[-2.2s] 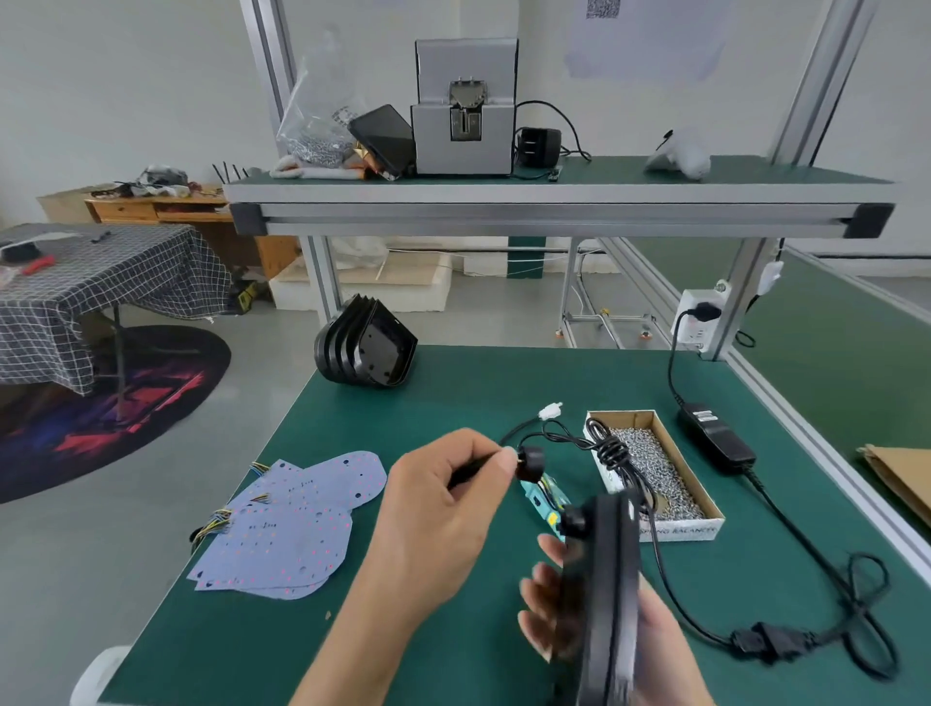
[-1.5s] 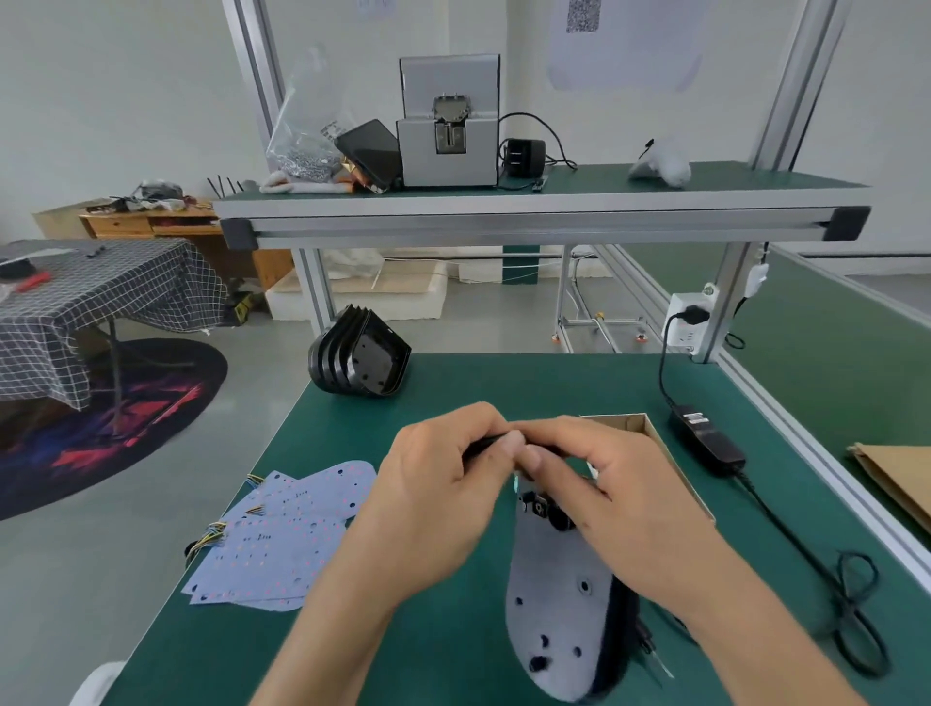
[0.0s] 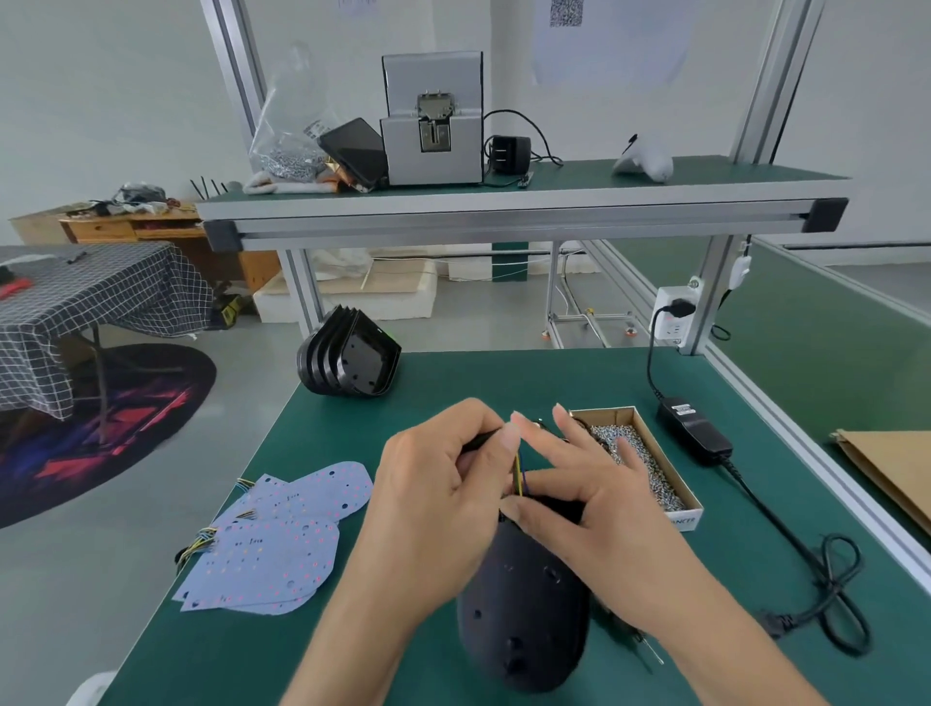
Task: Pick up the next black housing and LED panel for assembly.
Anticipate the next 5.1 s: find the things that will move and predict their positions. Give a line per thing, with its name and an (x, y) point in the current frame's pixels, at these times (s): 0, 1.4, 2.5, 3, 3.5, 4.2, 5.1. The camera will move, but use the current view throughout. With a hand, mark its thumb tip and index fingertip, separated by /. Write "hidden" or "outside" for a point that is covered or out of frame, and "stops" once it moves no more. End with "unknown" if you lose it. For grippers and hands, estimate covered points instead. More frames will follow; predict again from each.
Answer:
black housing with LED panel and cable: (524, 582) (519, 566) (565, 572) (539, 578) (539, 572) (512, 552) (536, 533)
left hand: (508, 428)/(498, 473) (408, 408)/(432, 428) (514, 512)/(519, 456) (513, 507)/(510, 465) (501, 506)/(512, 466) (482, 504)/(468, 541) (528, 524)/(529, 543)
right hand: (497, 497)/(482, 502) (504, 556)/(511, 452) (566, 444)/(514, 419) (560, 482)/(507, 416) (525, 493)/(497, 408) (528, 524)/(514, 451) (544, 499)/(537, 445)

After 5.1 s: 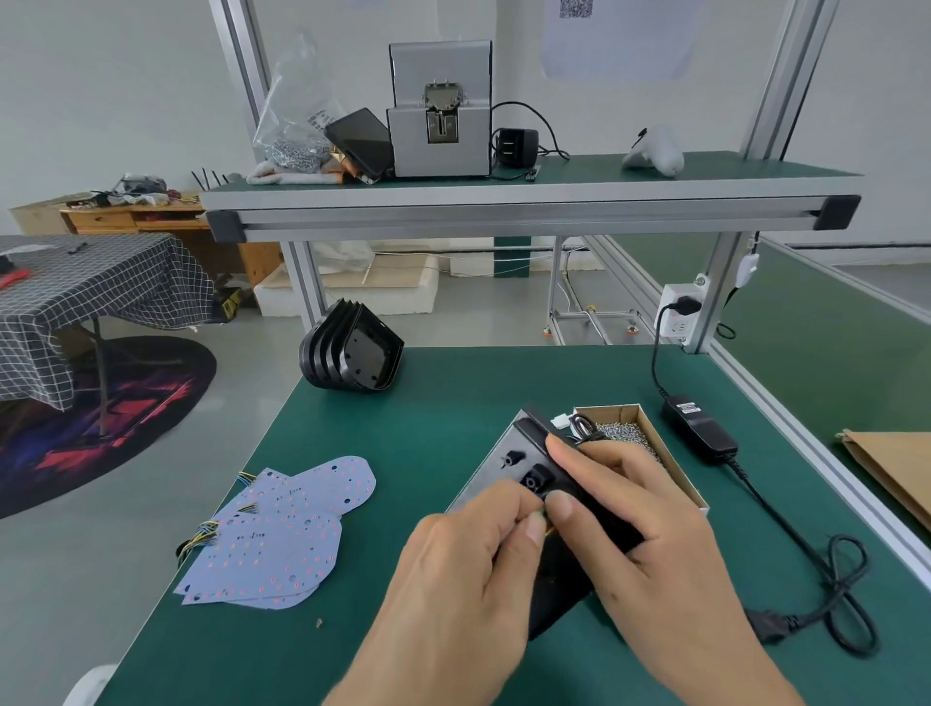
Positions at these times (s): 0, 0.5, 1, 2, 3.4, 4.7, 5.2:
black housing with LED panel and cable: (545, 531) (551, 505) (591, 539) (581, 553) (563, 548) (570, 554) (552, 546)
left hand: (538, 522)/(539, 541) (552, 525)/(550, 559) (513, 512)/(517, 542) (543, 511)/(508, 567) (533, 514)/(521, 559) (482, 536)/(494, 560) (496, 522)/(495, 493)
right hand: (554, 496)/(546, 441) (567, 488)/(561, 441) (579, 535)/(572, 423) (606, 571)/(529, 395) (560, 506)/(567, 448) (531, 465)/(542, 410) (519, 633)/(559, 407)

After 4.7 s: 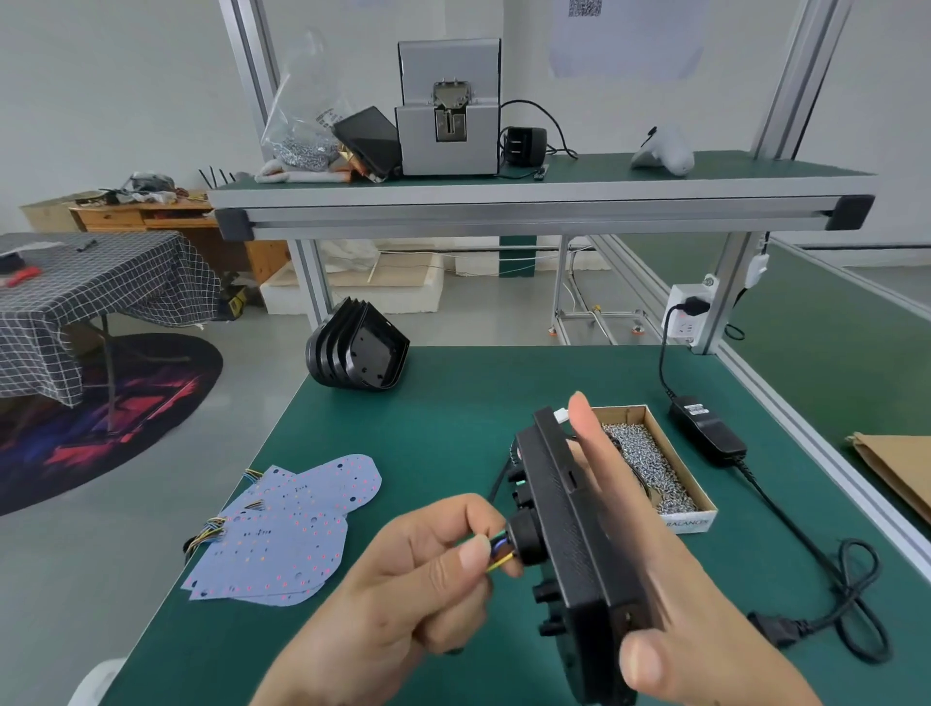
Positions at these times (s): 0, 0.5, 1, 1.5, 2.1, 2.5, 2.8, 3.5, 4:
black housing with LED panel and cable: (579, 556) (562, 548) (569, 530) (482, 541) (507, 542) (494, 539) (506, 550) (500, 555) (493, 565)
left hand: (491, 537)/(503, 561) (505, 522)/(504, 494) (424, 471)/(446, 443) (467, 548)/(463, 510) (487, 517)/(496, 519) (462, 497)/(434, 558) (475, 511)/(445, 564) (472, 510)/(439, 575) (463, 558)/(455, 580)
right hand: (540, 465)/(551, 410) (529, 635)/(568, 407) (520, 501)/(579, 396) (516, 504)/(530, 484) (535, 509)/(530, 530) (525, 509)/(521, 548) (534, 468)/(562, 525) (526, 494)/(522, 502) (513, 525)/(510, 523)

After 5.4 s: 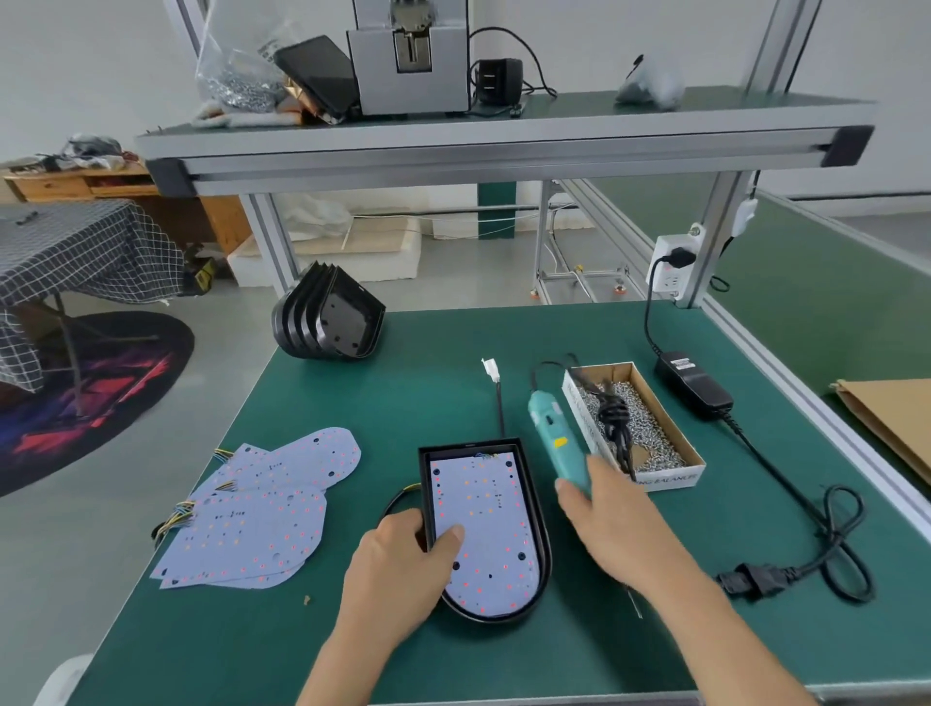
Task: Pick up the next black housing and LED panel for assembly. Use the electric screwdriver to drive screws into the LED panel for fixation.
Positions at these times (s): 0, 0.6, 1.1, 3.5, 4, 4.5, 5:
black housing with LED panel and cable: (484, 528) (495, 526) (503, 523) stops
teal electric screwdriver: (570, 463) (734, 492) (750, 517) hidden hidden (699, 455) (697, 462)
small silver screw: hidden hidden hidden (537, 531) (533, 538) (511, 529) (516, 534)
left hand: (452, 520)/(432, 556) (467, 500)/(433, 549) (621, 423)/(619, 428) (532, 521)/(541, 530) (526, 528)/(539, 532) (497, 517)/(513, 512) (504, 521)/(510, 506)
right hand: (559, 477)/(573, 487) (682, 495)/(663, 449) (698, 503)/(690, 488) unknown

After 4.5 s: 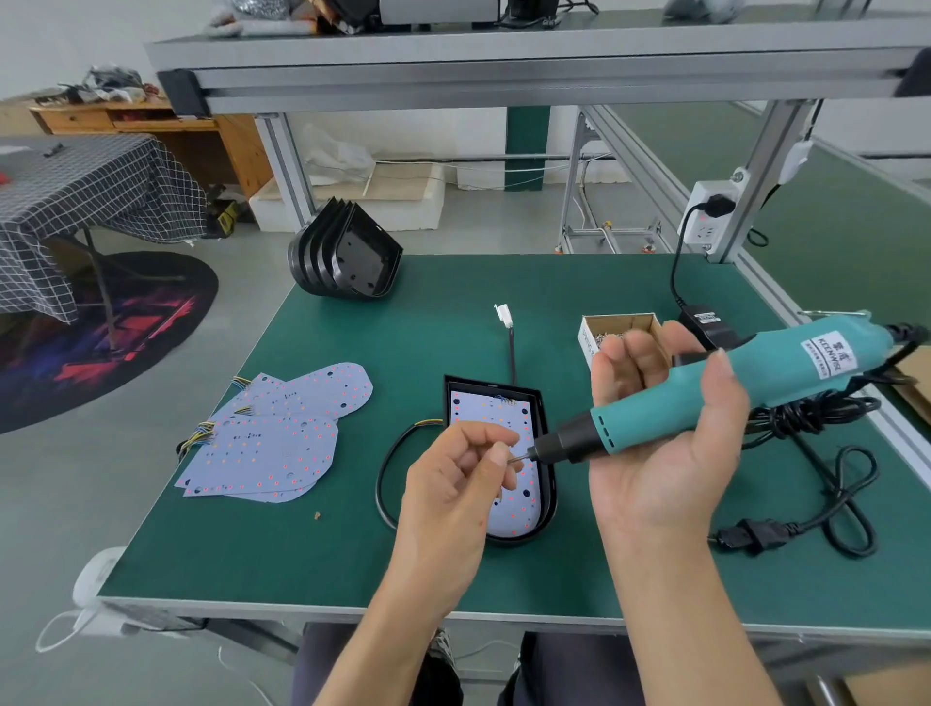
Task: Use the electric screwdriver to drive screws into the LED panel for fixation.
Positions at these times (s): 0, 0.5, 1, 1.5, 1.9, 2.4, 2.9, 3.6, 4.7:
black housing with LED panel and cable: (509, 459) (509, 459) (509, 459) (494, 453) (493, 453) (493, 455) (492, 455) (496, 457) (500, 436)
teal electric screwdriver: (713, 393) (709, 401) (682, 415) (641, 417) (628, 416) (622, 415) (616, 417) (748, 421) (728, 475)
small silver screw: (514, 459) (519, 465) (511, 493) (496, 501) (494, 500) (494, 501) (491, 502) hidden hidden
left hand: (501, 446)/(517, 442) (508, 452)/(514, 438) (472, 453)/(434, 436) (481, 464)/(455, 471) (479, 464)/(454, 472) (478, 462)/(452, 472) (479, 463)/(453, 472) (489, 445)/(459, 470) (644, 392)/(630, 378)
right hand: (700, 355)/(655, 337) (697, 356)/(665, 346) (639, 381)/(617, 378) (591, 391)/(574, 388) (574, 391)/(565, 397) (560, 393)/(566, 409) (553, 395)/(555, 413) (718, 380)/(686, 384) (717, 433)/(691, 433)

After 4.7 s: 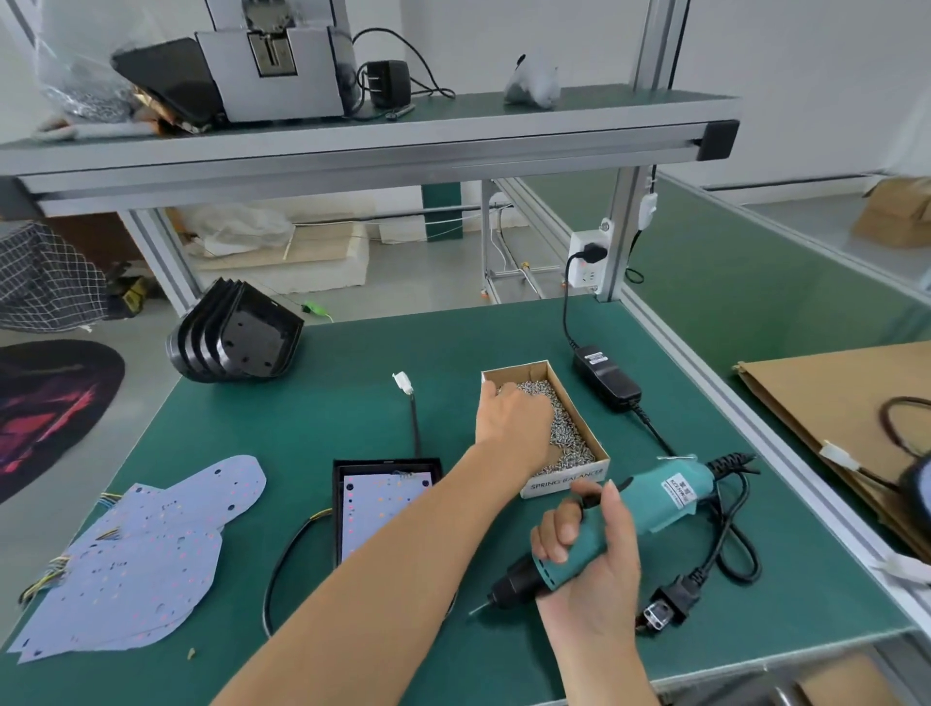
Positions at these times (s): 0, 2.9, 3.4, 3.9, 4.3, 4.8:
black housing with LED panel and cable: (381, 509) (381, 509) (389, 546) stops
teal electric screwdriver: (611, 527) hidden (475, 413) (463, 405) (457, 398) (451, 399)
left hand: (546, 441)/(528, 430) (335, 519)/(307, 504) (375, 513)/(353, 534) (374, 509)/(337, 540) (366, 508)/(337, 537) (364, 509)/(340, 535)

